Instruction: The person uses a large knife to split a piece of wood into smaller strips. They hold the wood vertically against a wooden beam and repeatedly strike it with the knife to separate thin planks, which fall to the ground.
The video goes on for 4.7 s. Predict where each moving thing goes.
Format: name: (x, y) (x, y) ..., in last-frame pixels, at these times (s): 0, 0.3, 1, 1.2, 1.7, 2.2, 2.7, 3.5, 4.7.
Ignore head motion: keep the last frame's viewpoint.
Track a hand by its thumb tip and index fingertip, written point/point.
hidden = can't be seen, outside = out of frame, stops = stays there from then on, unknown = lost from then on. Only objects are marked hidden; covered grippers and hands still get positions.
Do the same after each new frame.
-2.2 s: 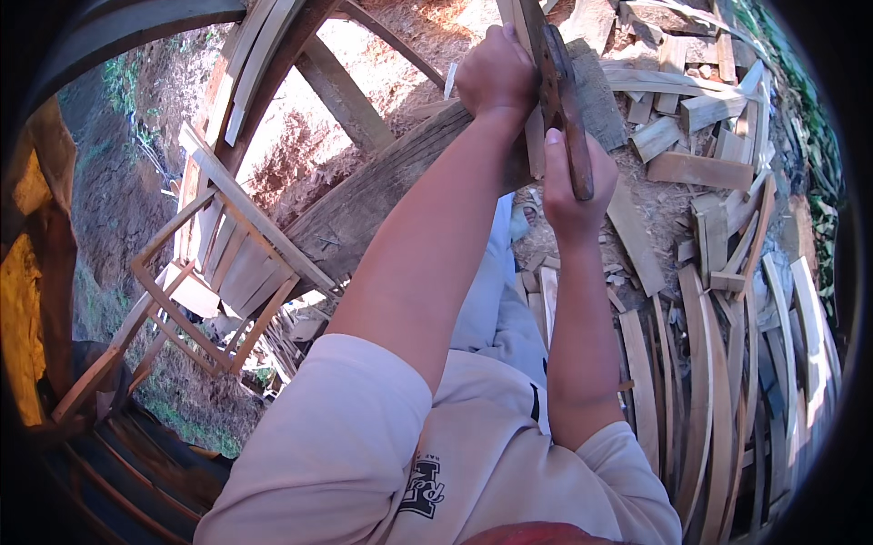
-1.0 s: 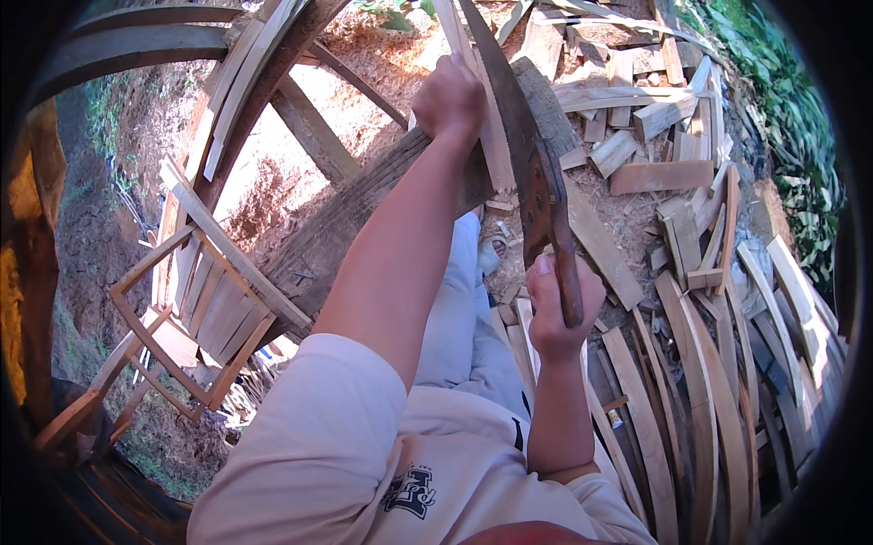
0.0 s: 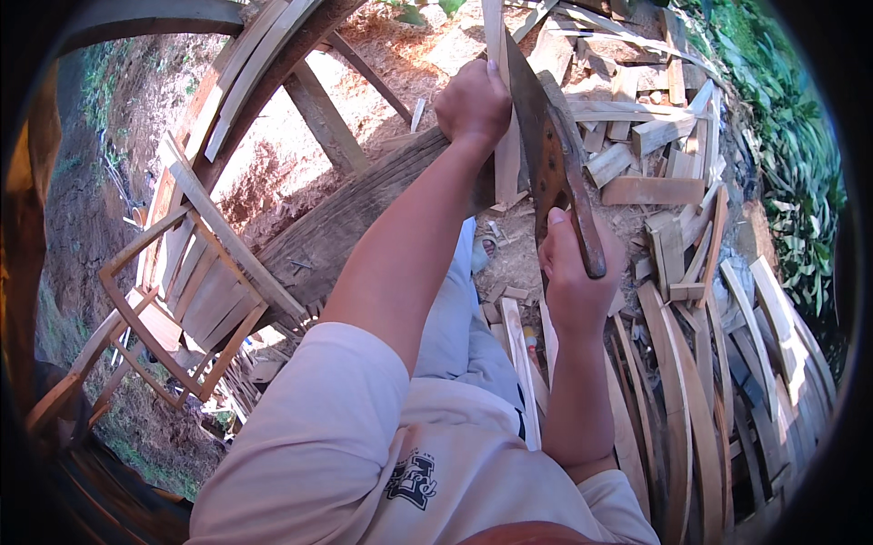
hand saw with wooden handle: (543, 136) (540, 150) (530, 142) (541, 157) (576, 194) (575, 179) (585, 171) (710, 252) (754, 475)
long thin wooden strip: (501, 89) (500, 90) (489, 61) (493, 60) (505, 81) (512, 91) (504, 60) outside hidden
left hand: (490, 65)/(489, 86) (489, 64)/(487, 85) (497, 82)/(484, 89) (501, 94)/(481, 69) (516, 125)/(494, 91) (530, 158)/(526, 162) (536, 148)/(541, 152) (534, 8)/(542, 47) unknown
right hand: (555, 219)/(548, 238) (547, 230)/(543, 250) (541, 244)/(541, 255) (553, 260)/(553, 273) (579, 280)/(583, 302) (585, 278)/(583, 296) (600, 266)/(599, 294) (657, 388)/(645, 378) (678, 506)/(670, 501)

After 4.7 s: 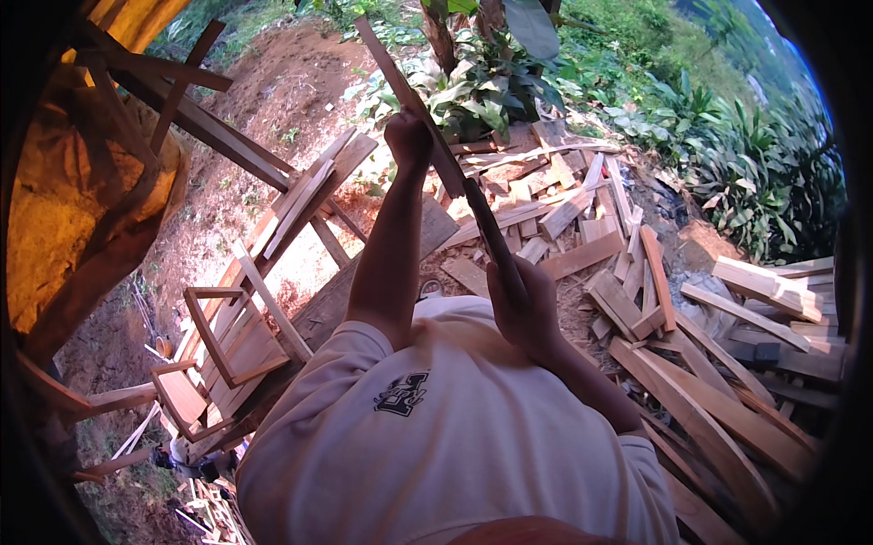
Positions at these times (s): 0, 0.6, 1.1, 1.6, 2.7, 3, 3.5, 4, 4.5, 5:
hand saw with wooden handle: (477, 204) (465, 225) (485, 227) (508, 232) (480, 247) (464, 247) (475, 250) (468, 244) (447, 244) (450, 240)
long thin wooden strip: (412, 106) (374, 109) (414, 155) (434, 184) (428, 211) (423, 196) (424, 194) (417, 194) (398, 161) (391, 143)
left hand: (402, 105)/(416, 120) (385, 114)/(395, 131) (388, 281)/(380, 280) (356, 307)/(354, 304) (433, 242)/(437, 251) (436, 215)/(440, 238) (405, 278)/(406, 269) (400, 289)/(404, 291) (403, 166)/(423, 187) (390, 149)/(415, 167)
right hand: (493, 268)/(498, 279) (503, 313)/(509, 312) (527, 297)/(532, 309) (548, 277)/(551, 293) (507, 282)/(512, 302) (493, 297)/(498, 314) (498, 302)/(501, 316) (495, 294)/(497, 311) (472, 312)/(480, 314) (482, 318)/(487, 320)

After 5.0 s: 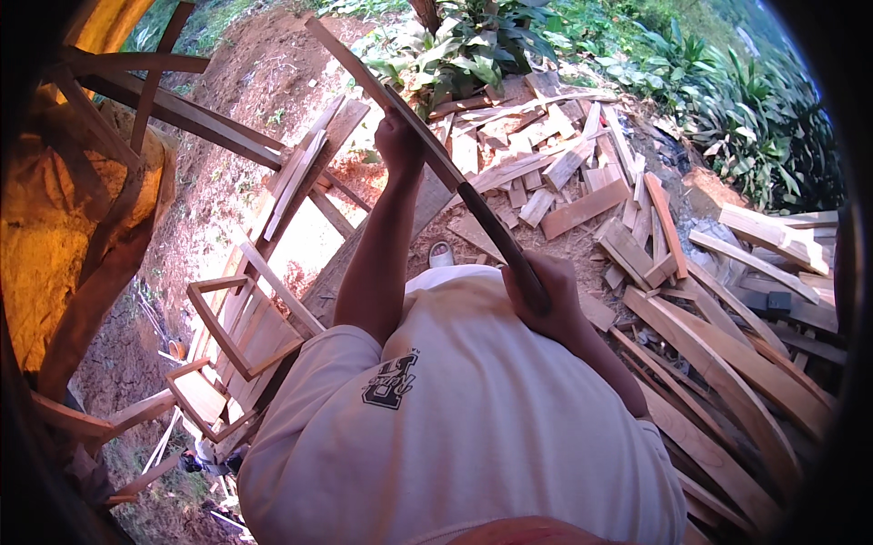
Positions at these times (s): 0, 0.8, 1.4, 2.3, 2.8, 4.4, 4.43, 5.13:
hand saw with wooden handle: (464, 191) (521, 187) (526, 191) (540, 166) (538, 168) (489, 212) (497, 212) (482, 163)
long thin wooden strip: (385, 101) (376, 147) (376, 170) (422, 166) (352, 235) (441, 209) (441, 208) (438, 191)
left hand: (385, 108)/(414, 124) (378, 152)/(383, 168) (374, 175)/(386, 191) (434, 160)/(440, 161) (433, 164)/(430, 157) (415, 183)/(417, 181) (417, 183)/(418, 182) (409, 168)/(386, 162)
right hand: (506, 271)/(512, 273) (580, 250)/(582, 273) (564, 233)/(567, 247) (556, 206)/(559, 218) (552, 186)/(549, 197) (503, 270)/(522, 274) (509, 269)/(528, 273) (506, 203)/(511, 210)

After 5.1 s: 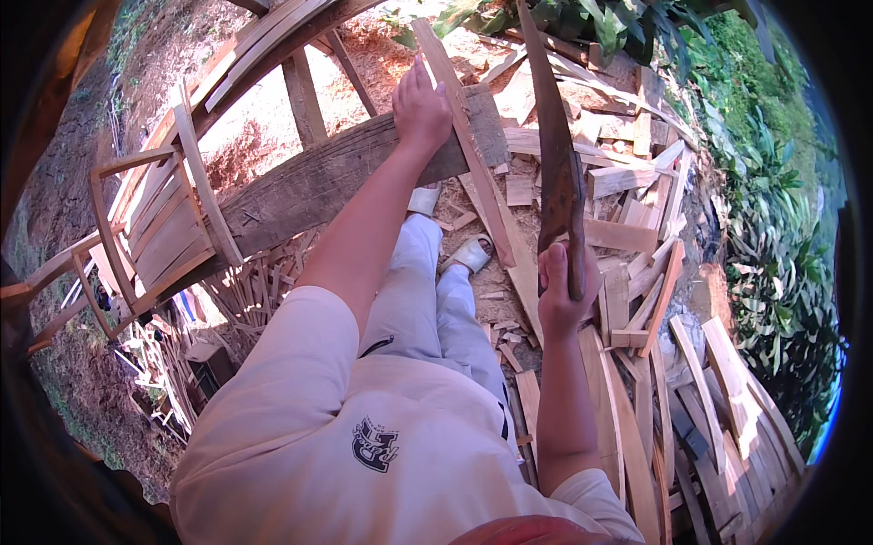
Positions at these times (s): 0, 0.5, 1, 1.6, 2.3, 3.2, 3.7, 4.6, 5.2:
hand saw with wooden handle: (558, 163) (485, 107) (484, 119) (488, 133) (493, 136) (486, 118) (484, 117) (483, 131) (512, 112)
long thin wooden strip: (467, 143) (471, 138) (471, 144) (474, 173) (474, 173) (474, 173) (469, 143) (463, 133) (466, 137)
left hand: (445, 87)/(416, 61) (456, 89)/(443, 60) (455, 90)/(442, 60) (394, 291)/(403, 271) (377, 293)/(375, 285) (376, 293)/(373, 284) (449, 70)/(438, 67) (447, 73)/(442, 87) (450, 76)/(444, 89)
right hand: (553, 246)/(550, 254) (491, 169)/(491, 185) (492, 180)/(491, 193) (494, 170)/(490, 189) (502, 166)/(494, 186) (499, 173)/(494, 194) (489, 180)/(490, 194) (487, 200)/(488, 212) (512, 185)/(503, 207)

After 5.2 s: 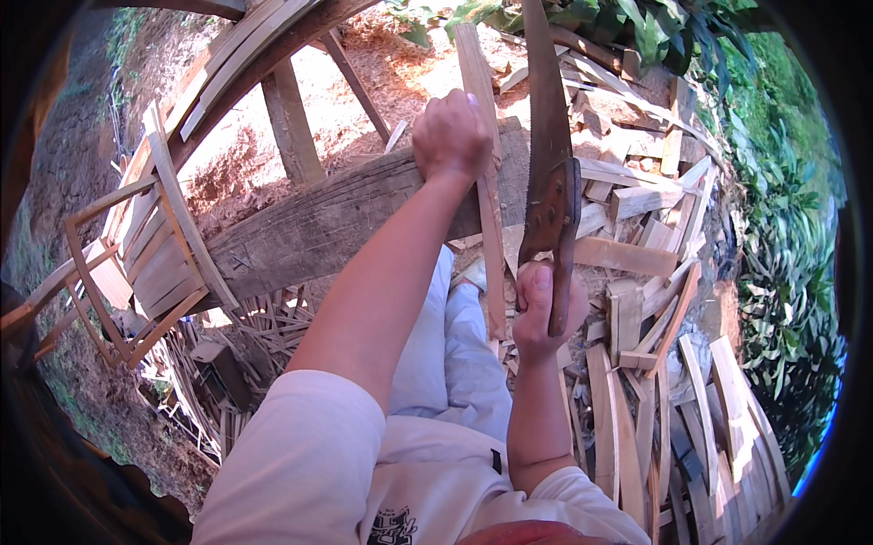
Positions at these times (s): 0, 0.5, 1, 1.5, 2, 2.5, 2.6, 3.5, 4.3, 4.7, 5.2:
hand saw with wooden handle: (550, 163) (530, 91) (531, 67) (525, 77) (537, 83) (537, 89) (541, 97) outside (527, 22) (525, 55) (525, 102)
long thin wooden strip: (487, 177) (488, 176) (491, 176) (488, 173) (491, 175) (491, 176) (493, 173) (505, 174) (502, 179) stops
left hand: (470, 98)/(463, 111) (474, 104)/(464, 114) (481, 112)/(472, 119) (479, 116)/(472, 123) (486, 116)/(479, 125) (482, 114)/(474, 125) (479, 110)/(469, 123) (492, 20)/(497, 55) (494, 31)/(498, 65) stops
right hand: (542, 265)/(527, 285) (559, 151)/(553, 198) (573, 133)/(570, 189) (562, 164)/(559, 219) (574, 188)/(560, 237) (573, 189)/(559, 233) (573, 200)/(559, 243) (546, 42)/(546, 68) (539, 61)/(543, 88) (530, 112)/(526, 144) (514, 207)/(512, 241)

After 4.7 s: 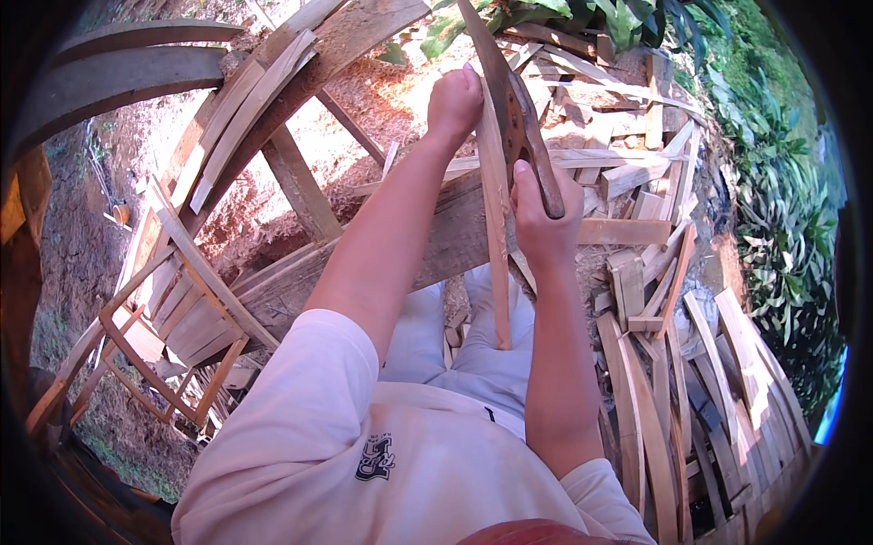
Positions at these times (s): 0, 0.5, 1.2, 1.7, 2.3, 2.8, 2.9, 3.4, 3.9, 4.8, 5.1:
hand saw with wooden handle: (510, 109) (515, 157) (504, 215) (517, 181) (515, 177) hidden hidden hidden (508, 196) (507, 190) (504, 184)
long thin wooden strip: (494, 204) (494, 208) (484, 204) (499, 186) (490, 204) (449, 107) (447, 97) (459, 124) (485, 210) stops
left hand: (469, 64)/(475, 94) (471, 63)/(475, 93) (440, 54)/(422, 67) unknown
right hand: (520, 167)/(519, 194) (515, 255)/(516, 281) (507, 320)/(505, 336) (520, 258)/(518, 272) (521, 245)/(516, 256) (509, 242)/(505, 246) (509, 260)/(503, 240) (512, 248)/(506, 246) (509, 249)/(507, 260) (510, 242)/(507, 258) (510, 239)/(507, 255)

